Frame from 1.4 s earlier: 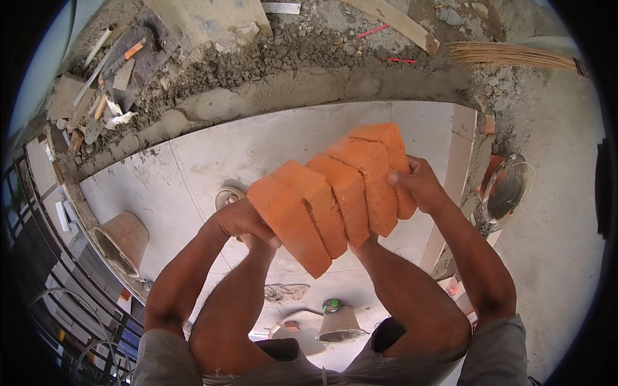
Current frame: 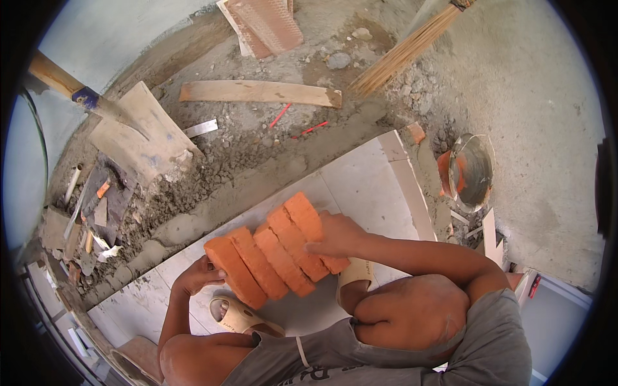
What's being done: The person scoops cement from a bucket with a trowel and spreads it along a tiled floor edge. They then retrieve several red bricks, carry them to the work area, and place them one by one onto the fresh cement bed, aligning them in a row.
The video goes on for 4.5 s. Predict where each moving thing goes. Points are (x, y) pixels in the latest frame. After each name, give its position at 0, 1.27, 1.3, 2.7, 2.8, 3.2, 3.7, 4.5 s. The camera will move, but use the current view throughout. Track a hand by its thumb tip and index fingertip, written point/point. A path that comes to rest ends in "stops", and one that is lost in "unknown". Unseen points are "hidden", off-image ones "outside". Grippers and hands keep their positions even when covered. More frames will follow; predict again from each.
red clay brick: (313, 228) (355, 127) (355, 127) (372, 119) (372, 119) (377, 117) (382, 114) (376, 116)
left hand: (222, 275)/(223, 257) (214, 272)/(215, 263) (214, 271)/(214, 263) (270, 205)/(247, 179) (311, 173)/(299, 132) (355, 144)/(363, 109) (352, 135)/(368, 109) (268, 212)/(271, 174)
right hand: (309, 250)/(326, 225) (377, 130)/(359, 118) (377, 130)/(358, 118) (339, 224)/(337, 214) (341, 200)/(341, 190) (350, 187)/(348, 178) (346, 193)/(347, 179) (352, 185)/(352, 174)

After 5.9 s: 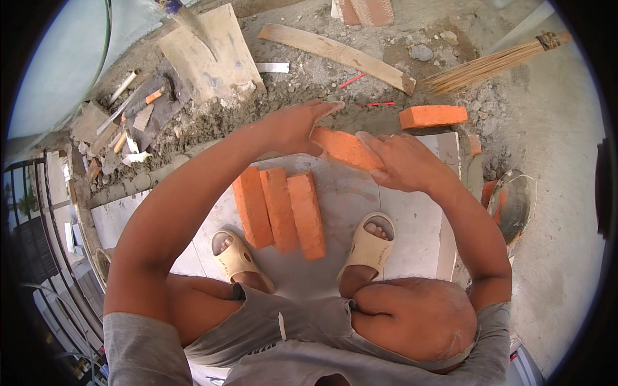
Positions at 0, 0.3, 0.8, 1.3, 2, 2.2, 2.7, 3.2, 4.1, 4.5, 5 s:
red clay brick: (350, 151) (361, 122) (364, 122) (367, 121) (369, 122) (358, 119) stops
red clay brick: (306, 214) (306, 214) (306, 214) (306, 214) (306, 214) (306, 214) (305, 213) (322, 208) (296, 203) stops
red clay brick: (279, 209) (279, 209) (279, 209) (279, 209) (279, 209) (279, 209) (279, 210) (286, 210) (273, 139) (275, 138) (268, 140)
left hand: (320, 153)/(335, 105) (332, 137)/(333, 113) (329, 141)/(329, 115) (328, 143)/(330, 115) (332, 148)/(332, 119) (321, 148)/(318, 113) (278, 185)/(270, 165) (288, 180)/(287, 166) (238, 158)/(229, 133) (246, 156)/(246, 133) (237, 158)/(238, 138)
right hand: (379, 172)/(366, 136) (379, 130)/(359, 106) (395, 127)/(376, 107) (408, 120)/(391, 95) (400, 133)/(389, 111) (386, 147)/(382, 113) (304, 242)/(326, 216) (327, 233)/(345, 206) (300, 146)/(289, 126) (318, 140)/(316, 125) (311, 142)/(310, 126)

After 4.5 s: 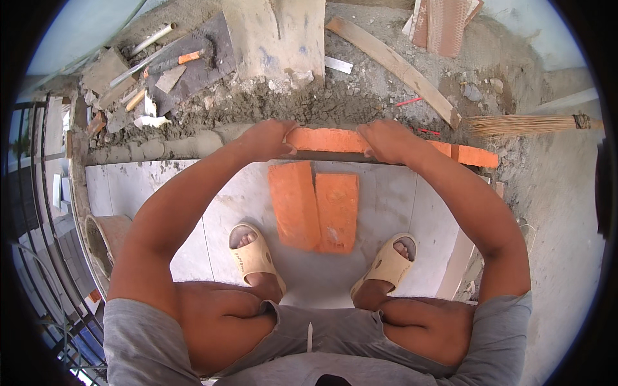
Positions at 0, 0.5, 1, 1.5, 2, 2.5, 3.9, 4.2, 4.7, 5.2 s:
red clay brick: (294, 206) (294, 206) (294, 206) (295, 205) (251, 191) (227, 135) (228, 142) (229, 142) (234, 143) (235, 143)
left hand: (291, 151)/(293, 125) (280, 150)/(283, 129) (276, 152)/(282, 126) (310, 174)/(273, 167) (238, 154)/(239, 161) (203, 108)/(214, 126) (216, 144)/(216, 136) (219, 143)/(218, 135) (219, 159)/(211, 124) (232, 150)/(238, 138)
right hand: (370, 154)/(371, 138) (363, 154)/(364, 138) (359, 154)/(360, 138) (371, 222)/(377, 206) (354, 207)/(356, 189) (361, 191)/(361, 177) (271, 149)/(274, 129) (274, 150)/(279, 133) (307, 151)/(302, 122) (373, 221)/(383, 210)

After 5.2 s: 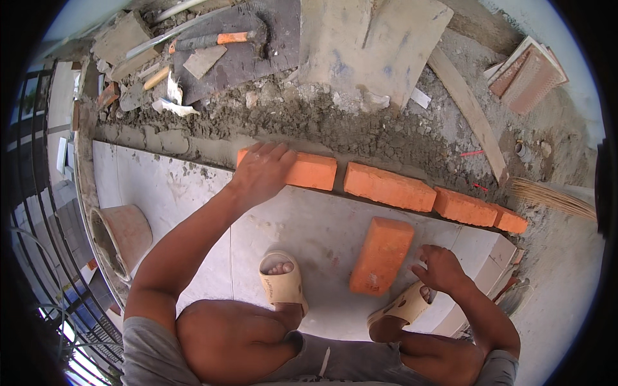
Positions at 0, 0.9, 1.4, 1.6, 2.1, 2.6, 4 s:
left hand: (280, 169)/(289, 157) (293, 174)/(305, 150) (294, 170)/(302, 155) (293, 171)/(301, 156) (288, 173)/(299, 158) (296, 185)/(311, 147) (344, 191)/(361, 165)
right hand: (412, 271)/(422, 260) (406, 210)/(411, 175) (399, 204)/(394, 173) (397, 206)/(393, 175) (392, 209)/(392, 179) (464, 208)/(467, 173) (460, 217)/(457, 198)

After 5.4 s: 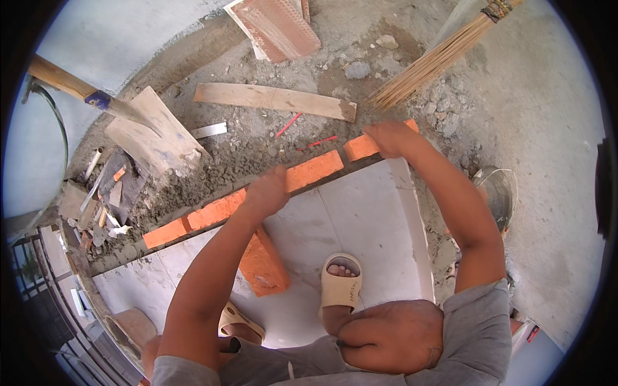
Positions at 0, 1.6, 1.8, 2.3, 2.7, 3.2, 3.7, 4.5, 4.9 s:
right hand: (384, 148)/(372, 135) (401, 143)/(405, 132) (402, 134)/(406, 123) (401, 134)/(402, 123) (390, 137)/(384, 117) (335, 170)/(326, 153) (337, 178)/(330, 161) stops

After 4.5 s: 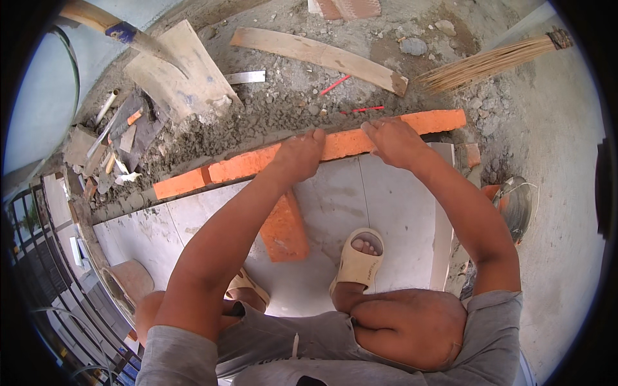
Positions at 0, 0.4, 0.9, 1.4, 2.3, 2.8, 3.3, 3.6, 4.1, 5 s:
red clay brick: (431, 122) (431, 122) (420, 122) (416, 126) (422, 127) (441, 125) (423, 124) (426, 123) (431, 124) (433, 125)
red clay brick: (348, 144) (347, 138) (348, 140) (346, 140) (347, 142) (341, 140) (336, 141) (334, 140) (342, 141) (349, 139)
left hand: (309, 154)/(312, 141) (310, 154)/(312, 142) (318, 158)/(314, 137) (317, 160)/(313, 139) (316, 159)/(314, 138) (314, 154)/(311, 137) (310, 157)/(307, 136) (309, 156)/(305, 134) (316, 159)/(309, 137) (323, 159)/(318, 132)
right hand: (376, 149)/(368, 127) (375, 147)/(370, 128) (425, 128)/(417, 101) (426, 132)/(414, 119) (423, 130)/(412, 121) (378, 117)/(381, 97) (390, 103)/(399, 96) (382, 108)/(389, 99) (387, 97)/(394, 87) (384, 138)/(369, 122)

